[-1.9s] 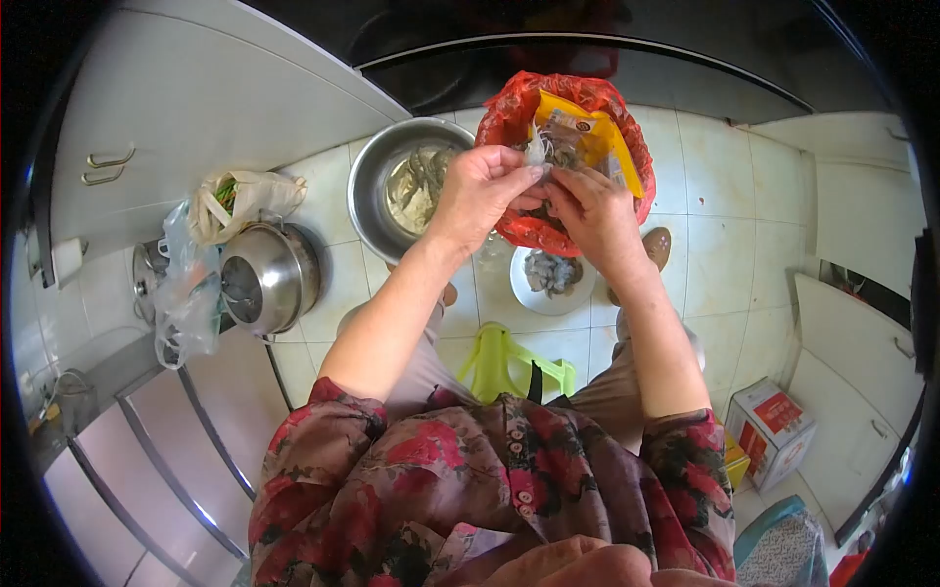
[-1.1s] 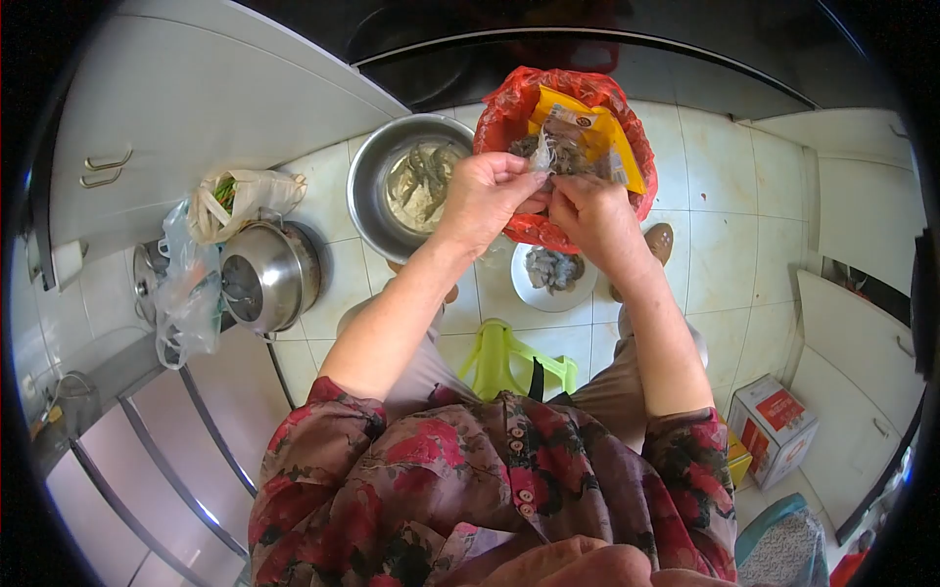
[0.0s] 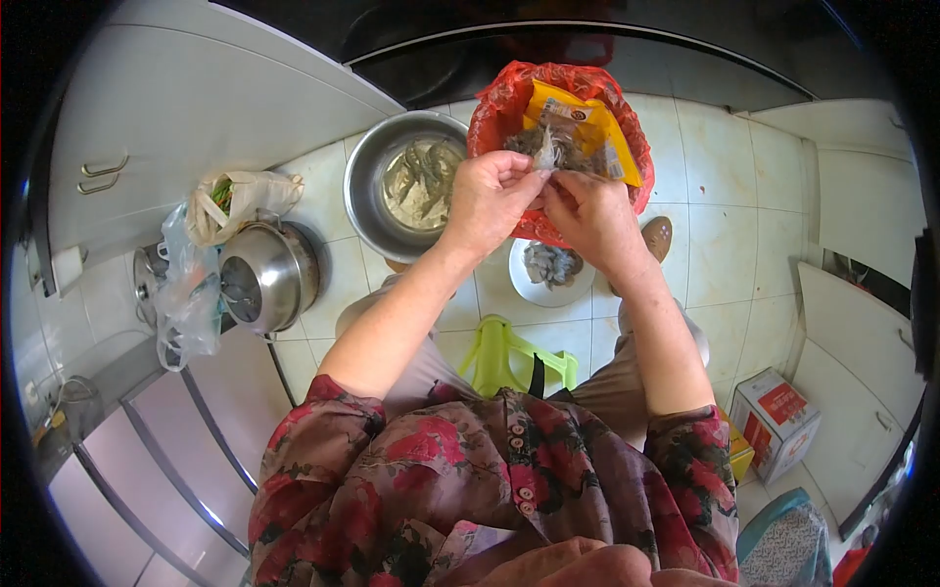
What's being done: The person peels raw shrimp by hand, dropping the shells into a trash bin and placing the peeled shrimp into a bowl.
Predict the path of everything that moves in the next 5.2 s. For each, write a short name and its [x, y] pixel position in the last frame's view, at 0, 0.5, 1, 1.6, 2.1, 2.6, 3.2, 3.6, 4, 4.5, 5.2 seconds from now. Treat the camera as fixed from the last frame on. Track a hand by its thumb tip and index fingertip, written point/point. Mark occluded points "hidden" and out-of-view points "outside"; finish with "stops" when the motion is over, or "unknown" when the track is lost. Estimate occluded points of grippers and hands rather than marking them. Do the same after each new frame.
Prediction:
raw grey shrimp: [546, 156] [543, 156] [545, 154] [542, 161] [535, 155] [531, 169] [538, 183] [539, 171] [537, 182] [538, 176] [551, 158]
left hand: [544, 174]/[544, 170] [541, 175]/[543, 171] [542, 172]/[546, 162] [532, 156]/[536, 143] [526, 172]/[525, 154] [531, 178]/[537, 158] [541, 190]/[548, 168] [537, 176]/[540, 160] [536, 186]/[544, 167] [540, 183]/[550, 168] [543, 171]/[549, 153]
right hand: [556, 192]/[558, 190] [555, 191]/[554, 192] [559, 191]/[558, 187] [565, 168]/[559, 170] [570, 159]/[573, 155] [546, 177]/[550, 155] [558, 175]/[556, 162] [551, 176]/[550, 165] [557, 174]/[552, 169] [561, 174]/[556, 174] [567, 168]/[561, 172]

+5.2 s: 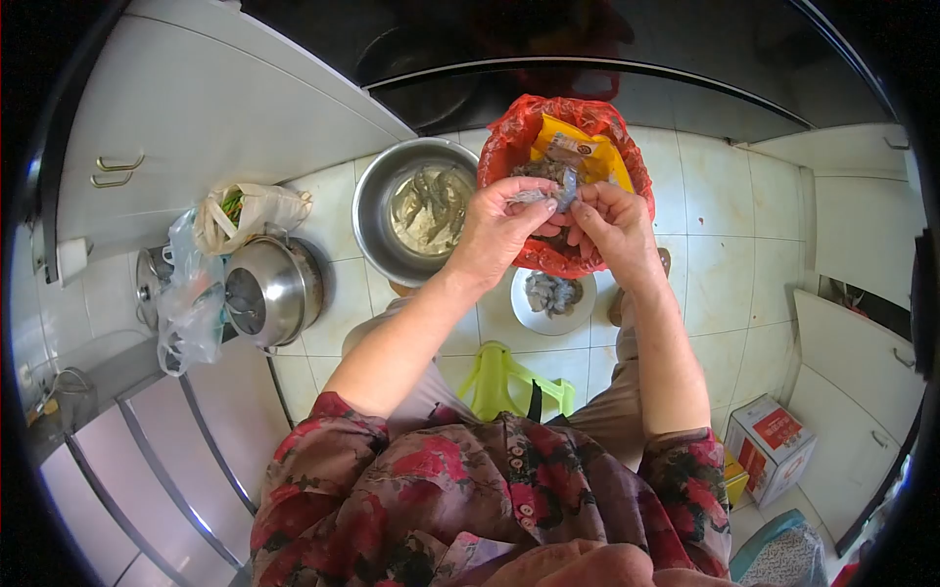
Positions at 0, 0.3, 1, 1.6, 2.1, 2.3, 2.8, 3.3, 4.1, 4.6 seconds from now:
raw grey shrimp: [560, 194] [560, 190] [550, 197] [554, 202] [555, 196] [551, 197] [530, 172] [546, 180] [557, 198] [555, 195]
left hand: [551, 206]/[557, 189] [542, 198]/[544, 171] [546, 205]/[557, 201] [543, 207]/[550, 204] [546, 205]/[553, 204] [541, 211]/[540, 214] [523, 180]/[537, 186] [540, 188]/[556, 186] [551, 211]/[557, 201] [549, 207]/[553, 195]
right hand: [574, 204]/[568, 207] [573, 199]/[570, 202] [560, 206]/[557, 212] [573, 209]/[572, 205] [559, 207]/[558, 210] [557, 212]/[559, 206] [580, 202]/[579, 196] [556, 214]/[560, 197] [570, 228]/[568, 219] [567, 228]/[565, 223]

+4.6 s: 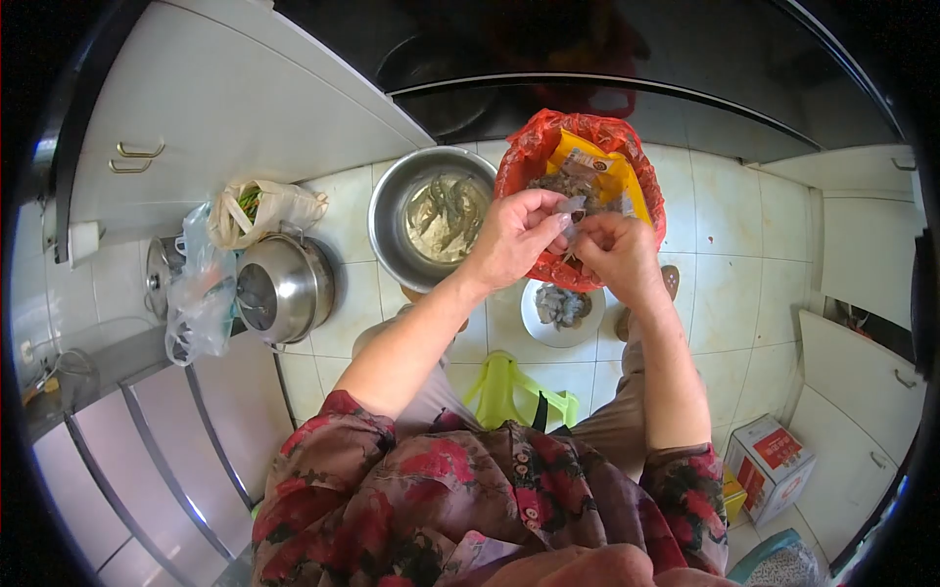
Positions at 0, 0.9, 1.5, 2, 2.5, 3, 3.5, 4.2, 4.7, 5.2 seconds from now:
raw grey shrimp: [571, 210] [575, 207] [574, 214] [560, 212] [546, 191] [556, 202] [564, 213] [543, 199] [552, 207] [555, 218]
left hand: [565, 221]/[569, 210] [570, 223]/[575, 210] [562, 224]/[569, 208] [555, 228]/[564, 215] [543, 204]/[551, 194] [560, 220]/[564, 207] [564, 229]/[568, 207] [532, 191]/[551, 181] [558, 214]/[574, 201] [559, 224]/[566, 220]
right hand: [582, 243]/[579, 237] [584, 231]/[584, 222] [587, 228]/[582, 227] [590, 226]/[588, 223] [608, 216]/[609, 203] [576, 235]/[575, 217] [576, 236]/[574, 231] [590, 226]/[588, 205] [575, 232]/[572, 216] [578, 241]/[578, 234]

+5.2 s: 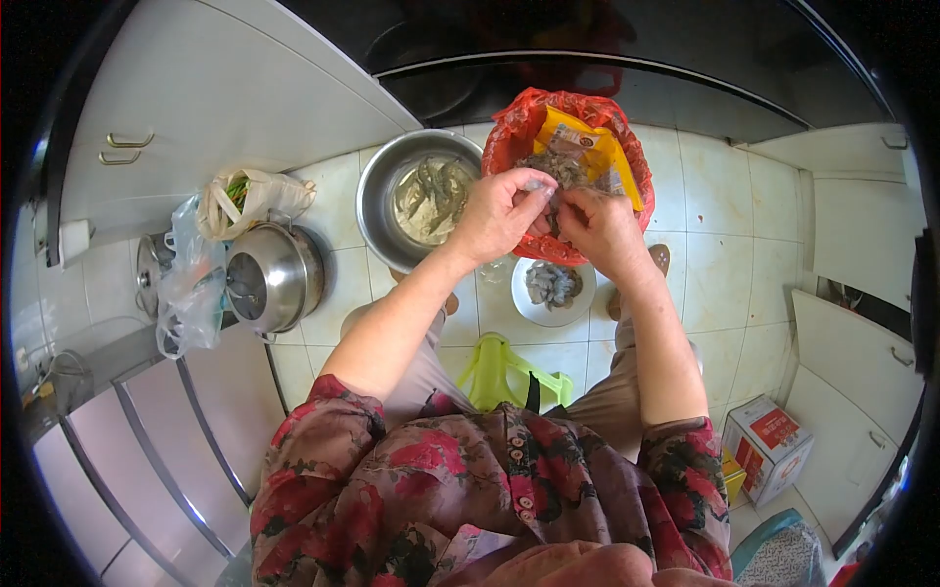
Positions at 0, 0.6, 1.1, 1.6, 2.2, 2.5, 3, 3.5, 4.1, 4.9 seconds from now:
raw grey shrimp: [542, 186] [523, 183] [521, 245] [543, 243] [548, 192] [548, 183] [551, 177] [554, 171] [558, 162] [561, 164]
left hand: [546, 192]/[553, 188] [497, 178]/[511, 167] [485, 236]/[514, 233] [526, 232]/[556, 234] [537, 180]/[557, 197] [541, 173]/[558, 189] [546, 166]/[563, 183] [548, 158]/[565, 176] [538, 151]/[566, 165] [542, 155]/[570, 169]
right hand: [566, 208]/[565, 202] [595, 205]/[585, 207] [633, 228]/[633, 214] [564, 255]/[560, 244] [567, 214]/[568, 207] [567, 205]/[564, 196] [568, 202]/[566, 191] [570, 194]/[569, 182] [574, 184]/[575, 179] [578, 185]/[580, 175]

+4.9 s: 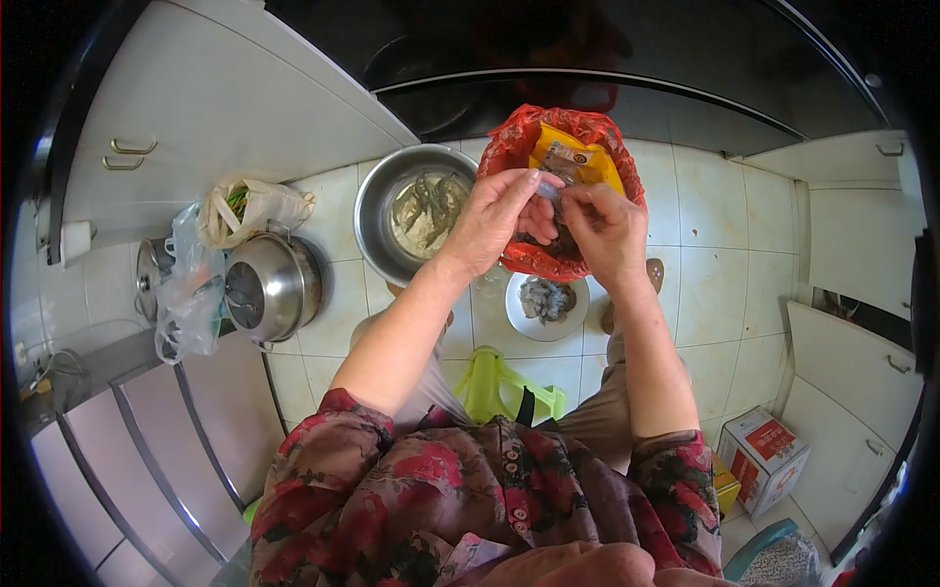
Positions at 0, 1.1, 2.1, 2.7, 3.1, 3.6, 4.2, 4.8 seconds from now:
left hand: [532, 175]/[560, 188] [539, 185]/[553, 188] [550, 197]/[555, 199] [541, 189]/[545, 195] [545, 195]/[549, 199] [542, 194]/[548, 196] [539, 189]/[547, 195] [531, 184]/[539, 188]
right hand: [567, 204]/[569, 194] [560, 207]/[555, 195] [568, 221]/[569, 214] [565, 209]/[563, 199] [564, 216]/[563, 210] [564, 212]/[566, 204] [570, 212]/[574, 205] [585, 215]/[590, 208]

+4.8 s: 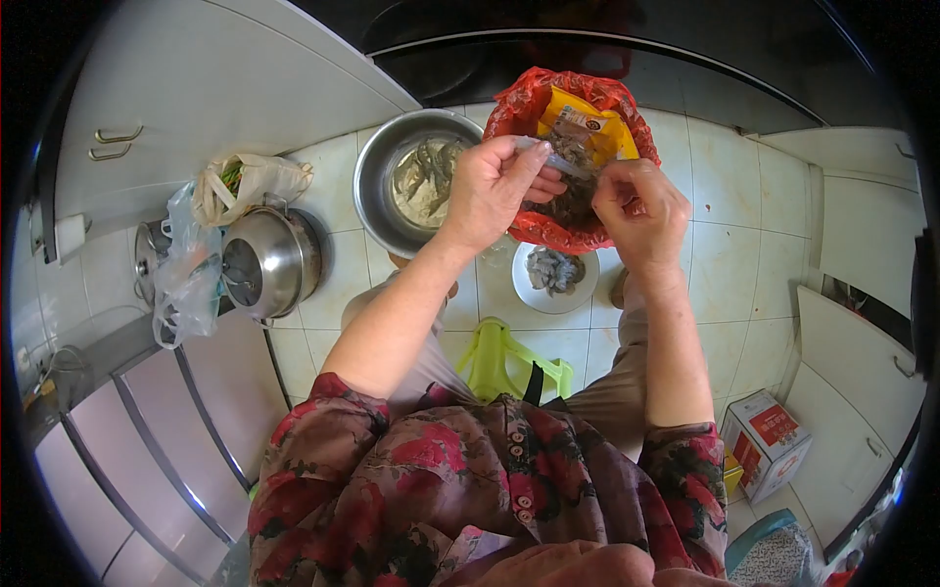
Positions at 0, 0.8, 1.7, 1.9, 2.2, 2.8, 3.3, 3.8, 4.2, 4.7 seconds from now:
raw grey shrimp: [549, 156] [528, 156] hidden hidden hidden hidden hidden hidden hidden hidden
raw grey shrimp: hidden hidden hidden hidden hidden [433, 190] [419, 194] [399, 160] [560, 137] [587, 128]
left hand: [544, 150]/[552, 155] [515, 151]/[528, 147] [536, 227]/[546, 196] [417, 134]/[431, 115] [393, 167]/[401, 163] [435, 208]/[437, 195] [421, 197]/[427, 206] [402, 168]/[405, 176] [555, 143]/[575, 142] [563, 150]/[553, 139]
right hand: [603, 186]/[610, 179] [595, 172]/[589, 160] [599, 176]/[587, 158] [578, 183]/[575, 162] [580, 191]/[563, 160] [563, 189]/[553, 169] [571, 165]/[574, 163] [594, 183]/[599, 166] [570, 197]/[578, 166] [606, 162]/[593, 158]

